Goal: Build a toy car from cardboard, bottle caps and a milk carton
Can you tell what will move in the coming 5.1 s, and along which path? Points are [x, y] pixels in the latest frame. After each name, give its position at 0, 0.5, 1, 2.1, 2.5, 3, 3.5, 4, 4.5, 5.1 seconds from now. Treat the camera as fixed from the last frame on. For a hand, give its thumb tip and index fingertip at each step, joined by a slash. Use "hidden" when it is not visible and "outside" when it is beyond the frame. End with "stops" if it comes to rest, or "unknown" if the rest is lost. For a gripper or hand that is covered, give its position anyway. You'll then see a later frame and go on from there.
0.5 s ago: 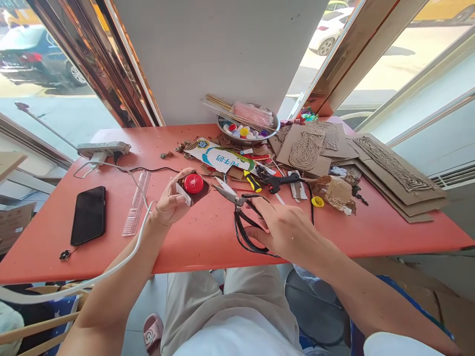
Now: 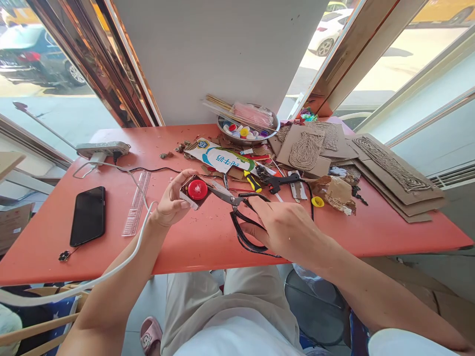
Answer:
cardboard toy car with red bottle cap wheels: [195, 192] [194, 192] [200, 198] [204, 201] [204, 201] [208, 206] [206, 206] [202, 208] [190, 193] [200, 182]
black-handled scissors: [239, 206] [238, 204] [241, 207] [239, 206] [239, 205] [238, 206] [236, 202] [235, 206] [228, 214] [235, 209]
left hand: [191, 204]/[197, 173] [189, 204]/[192, 174] [192, 210]/[197, 184] [198, 213]/[196, 190] [198, 213]/[196, 191] [201, 216]/[204, 194] [197, 215]/[202, 194] [191, 216]/[201, 196] [178, 201]/[189, 181] [200, 188]/[196, 171]
right hand: [233, 219]/[246, 212] [237, 212]/[247, 209] [241, 215]/[251, 217] [243, 214]/[244, 213] [242, 211]/[244, 213] [233, 217]/[241, 212] [238, 209]/[242, 209] [232, 217]/[239, 211] [240, 222]/[237, 223] [238, 218]/[243, 212]

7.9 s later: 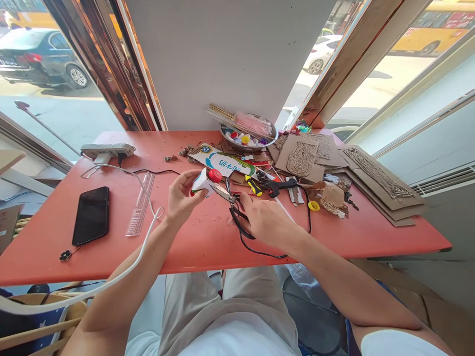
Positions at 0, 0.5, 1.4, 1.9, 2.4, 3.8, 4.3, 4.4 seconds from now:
cardboard toy car with red bottle cap wheels: [205, 181] [200, 182] [200, 185] [202, 186] [204, 180] [203, 199] [205, 193] [207, 195]
black-handled scissors: [232, 202] [228, 201] [231, 205] [231, 203] [259, 198] [275, 221] stops
left hand: [209, 190]/[201, 174] [203, 189]/[196, 174] [203, 190]/[197, 176] [203, 192]/[199, 179] [204, 187]/[200, 173] [188, 188]/[186, 182] [190, 188]/[192, 200] [190, 187]/[191, 195]
right hand: [233, 214]/[238, 207] [218, 215]/[227, 210] [222, 217]/[229, 215] [221, 214]/[230, 212] [246, 203]/[242, 210] [205, 205]/[192, 193] [194, 204]/[200, 183] [203, 202]/[206, 187]

